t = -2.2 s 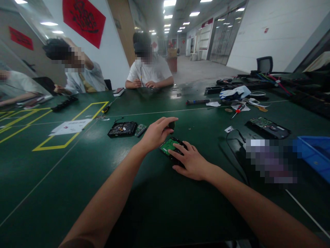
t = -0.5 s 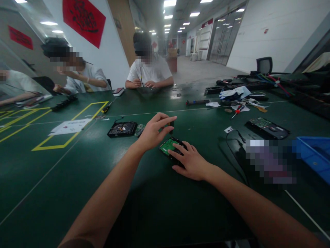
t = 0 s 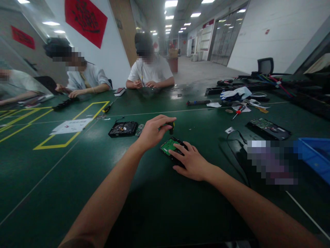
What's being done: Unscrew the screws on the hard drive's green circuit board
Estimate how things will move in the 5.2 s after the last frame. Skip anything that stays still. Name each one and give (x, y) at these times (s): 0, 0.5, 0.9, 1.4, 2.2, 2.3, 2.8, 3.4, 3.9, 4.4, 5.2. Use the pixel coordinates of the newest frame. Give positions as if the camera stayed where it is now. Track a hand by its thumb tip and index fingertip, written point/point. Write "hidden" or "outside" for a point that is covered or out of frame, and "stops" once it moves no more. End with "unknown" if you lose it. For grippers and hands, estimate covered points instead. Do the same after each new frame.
left hand: (170, 126)/(176, 119) (170, 126)/(177, 117) (171, 127)/(178, 115) (172, 127)/(174, 118) (171, 125)/(175, 116) (173, 127)/(174, 119) (170, 126)/(177, 117) (176, 130)/(173, 122) (175, 128)/(174, 122) (173, 127)/(176, 120) (175, 129)/(176, 123)

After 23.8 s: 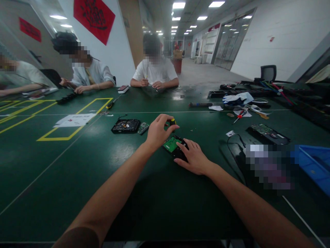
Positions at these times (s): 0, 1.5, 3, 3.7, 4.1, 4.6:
left hand: (177, 126)/(173, 120) (175, 126)/(177, 116) stops

